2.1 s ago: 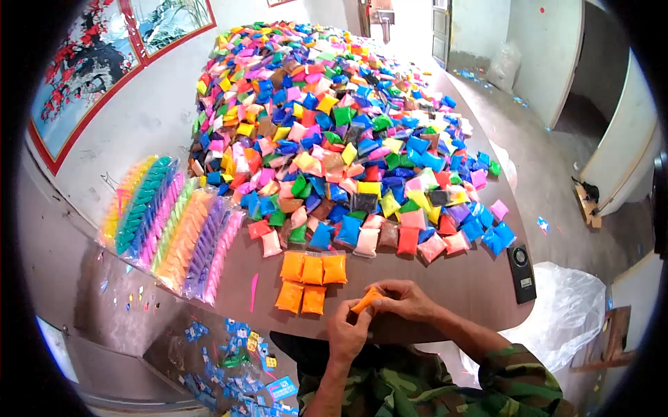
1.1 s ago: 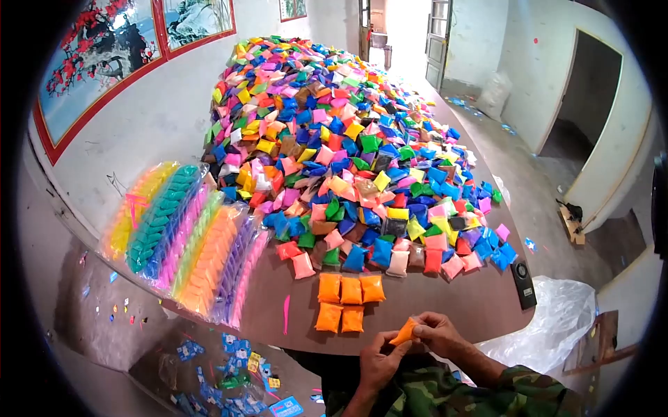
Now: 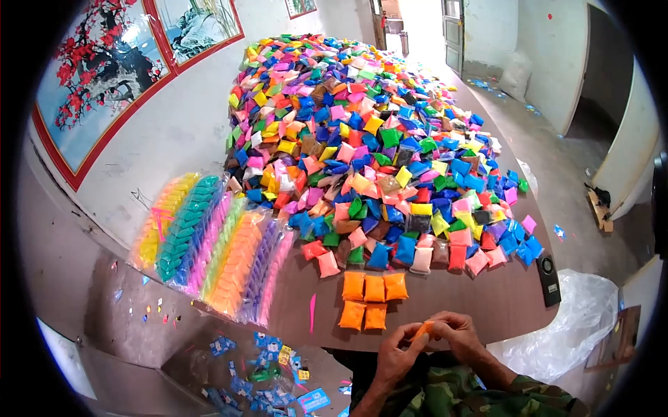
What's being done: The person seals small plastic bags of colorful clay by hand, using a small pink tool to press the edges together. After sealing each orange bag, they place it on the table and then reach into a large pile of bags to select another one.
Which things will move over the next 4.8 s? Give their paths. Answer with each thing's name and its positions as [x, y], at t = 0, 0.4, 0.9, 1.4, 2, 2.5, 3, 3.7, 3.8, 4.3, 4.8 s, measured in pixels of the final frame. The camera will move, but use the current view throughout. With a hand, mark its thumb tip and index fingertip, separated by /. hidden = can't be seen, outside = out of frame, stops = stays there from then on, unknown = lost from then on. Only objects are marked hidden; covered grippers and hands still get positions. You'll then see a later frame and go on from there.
orange clay bag: [424, 330] [439, 329] [446, 327] [440, 332] [429, 335] [427, 342] [422, 330] [425, 325] [425, 326] [423, 335] [424, 343]
left hand: [425, 332]/[422, 329] [440, 331]/[433, 330] [447, 335]/[439, 330] [438, 332]/[434, 330] [423, 334]/[422, 333] [417, 333]/[418, 333] [421, 338]/[416, 337] [425, 336]/[419, 334] [425, 337]/[419, 334] [420, 334]/[416, 334] [418, 335]/[414, 335]
right hand: [434, 323]/[426, 325] [445, 312]/[436, 321] [453, 305]/[449, 317] [445, 318]/[439, 324] [436, 328]/[429, 327] [430, 331]/[423, 332] [428, 332]/[421, 329] [432, 325]/[422, 325] [432, 325]/[422, 325] [429, 333]/[419, 332] [426, 340]/[419, 332]

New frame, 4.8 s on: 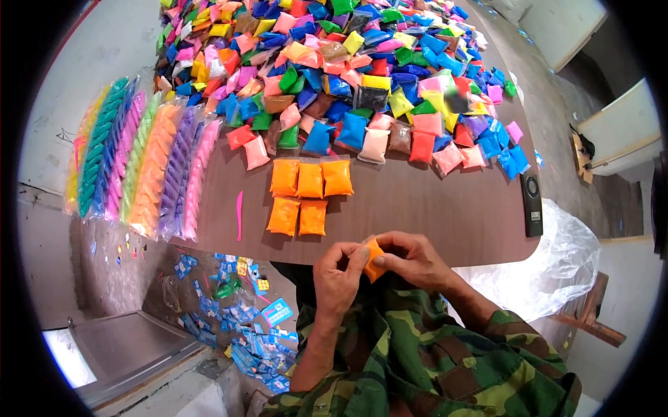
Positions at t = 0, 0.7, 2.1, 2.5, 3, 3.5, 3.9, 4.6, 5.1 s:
orange clay bag: [374, 261] [379, 245] [403, 218] [401, 218] [401, 225] [404, 224] stops
left hand: [365, 249]/[361, 248] [331, 243]/[329, 240] [236, 228]/[232, 223] [236, 226]/[232, 222] [237, 228]/[235, 224] [236, 228]/[234, 223] [236, 228]/[235, 223] [243, 227]/[236, 224] [234, 220]/[232, 218]
right hand: [376, 257]/[368, 245] [390, 248]/[387, 225] [394, 261]/[404, 218] [396, 256]/[402, 217] [392, 270]/[404, 226] [405, 264]/[409, 230] [405, 262]/[407, 231] [408, 256]/[407, 230] [405, 256]/[409, 228]

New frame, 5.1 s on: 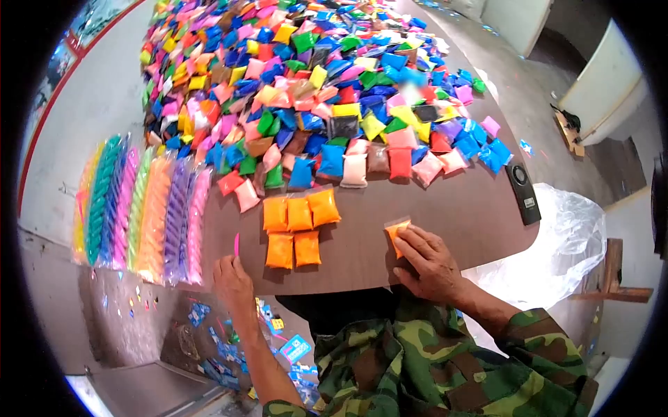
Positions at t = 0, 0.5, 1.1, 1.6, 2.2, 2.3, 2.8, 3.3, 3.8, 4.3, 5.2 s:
orange clay bag: [398, 236] [400, 234] [418, 236] [416, 237] [421, 234] [419, 235] [418, 242] [418, 244] [417, 243] [414, 247] [413, 247]
pink plastic knife tool: [236, 250] [226, 248] [404, 238] [399, 227] [423, 235] [419, 234] [413, 243] [413, 246] [414, 250] [408, 251] [410, 256]
left hand: [235, 260]/[233, 258] [226, 257]/[224, 253] [399, 247]/[394, 245] [395, 233]/[387, 235] [417, 232]/[406, 237] [414, 232]/[403, 236] [405, 241]/[395, 245] [409, 251]/[398, 259] [409, 255]/[398, 263] [402, 254]/[391, 264] [404, 262]/[394, 272]
right hand: [402, 270]/[398, 242] [405, 264]/[402, 243] [427, 264]/[421, 249] [425, 264]/[421, 251] [423, 263]/[421, 250] [422, 264]/[419, 250] [417, 263]/[419, 250] [426, 256]/[426, 246] [421, 256]/[425, 247] stops

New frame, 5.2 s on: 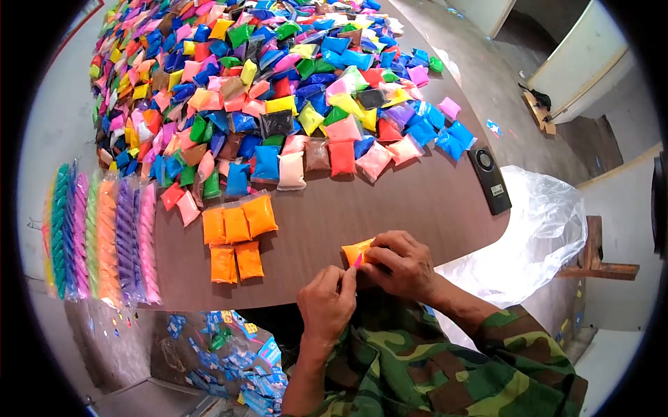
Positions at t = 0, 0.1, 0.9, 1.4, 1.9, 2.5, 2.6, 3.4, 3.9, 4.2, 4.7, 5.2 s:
pink plastic knife tool: [357, 263] [352, 258] [349, 248] [344, 250] [331, 246] [337, 250] [340, 254] [350, 261] [350, 263] [335, 248] [335, 242] [330, 245]
left hand: [351, 270]/[341, 281] [347, 265]/[337, 277] [342, 254]/[333, 266] [340, 258]/[332, 267] [330, 255]/[322, 264] [334, 260]/[325, 269] [338, 265]/[331, 273] [344, 268]/[338, 275] [347, 270]/[338, 276] [335, 258]/[326, 264] [331, 253]/[325, 262] [328, 255]/[321, 262]
right hand: [366, 265]/[372, 253] [366, 266]/[373, 253] [363, 272]/[369, 255] [362, 274]/[370, 253] [361, 275]/[370, 251] [361, 272]/[364, 249] [362, 271]/[364, 250] [362, 270]/[364, 251] [362, 271]/[363, 251] [363, 271]/[364, 252] [362, 270]/[363, 251] [368, 271]/[358, 254]

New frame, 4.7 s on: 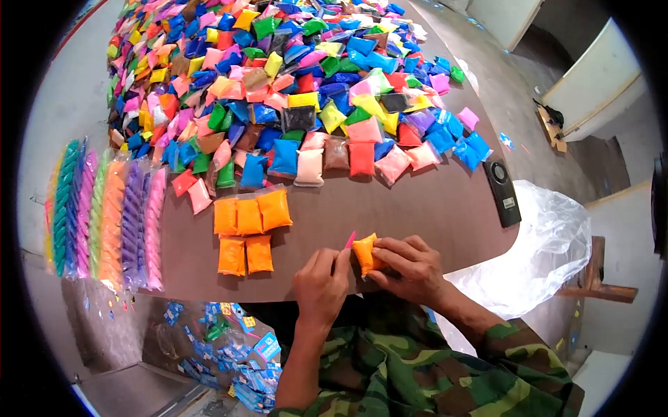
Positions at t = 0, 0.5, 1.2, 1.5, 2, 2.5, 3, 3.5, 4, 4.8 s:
pink plastic knife tool: [350, 242] [346, 244] [360, 240] [371, 245] [370, 241] [349, 244] [336, 241] [339, 250] [319, 250] [295, 274]
left hand: [345, 253]/[338, 261] [341, 255]/[334, 261] [350, 244]/[340, 251] [364, 246]/[350, 254] [364, 242]/[350, 249] [342, 246]/[332, 253] [335, 246]/[325, 255] [338, 255]/[328, 265] [324, 252]/[317, 252] [348, 246]/[344, 245]

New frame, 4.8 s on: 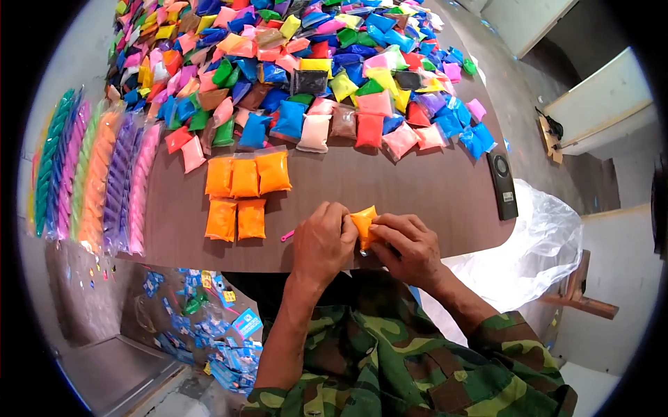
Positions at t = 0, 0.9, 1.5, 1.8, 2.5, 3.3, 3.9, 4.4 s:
orange clay bag: [364, 225] [363, 225] [364, 225] [364, 226] [365, 228] [353, 231] [354, 229] [349, 235]
left hand: [348, 218]/[344, 216] [346, 216]/[342, 216] [346, 215]/[343, 216] [346, 215]/[342, 218] [270, 269]/[267, 276] [228, 291]/[236, 290] [237, 292]/[235, 285] [235, 301]/[236, 295]
right hand: [377, 243]/[376, 228] [375, 244]/[375, 227] [377, 244]/[376, 228] [375, 245]/[376, 230] [379, 246]/[376, 230] [343, 275]/[354, 220] [350, 277]/[353, 232] [356, 272]/[355, 226]

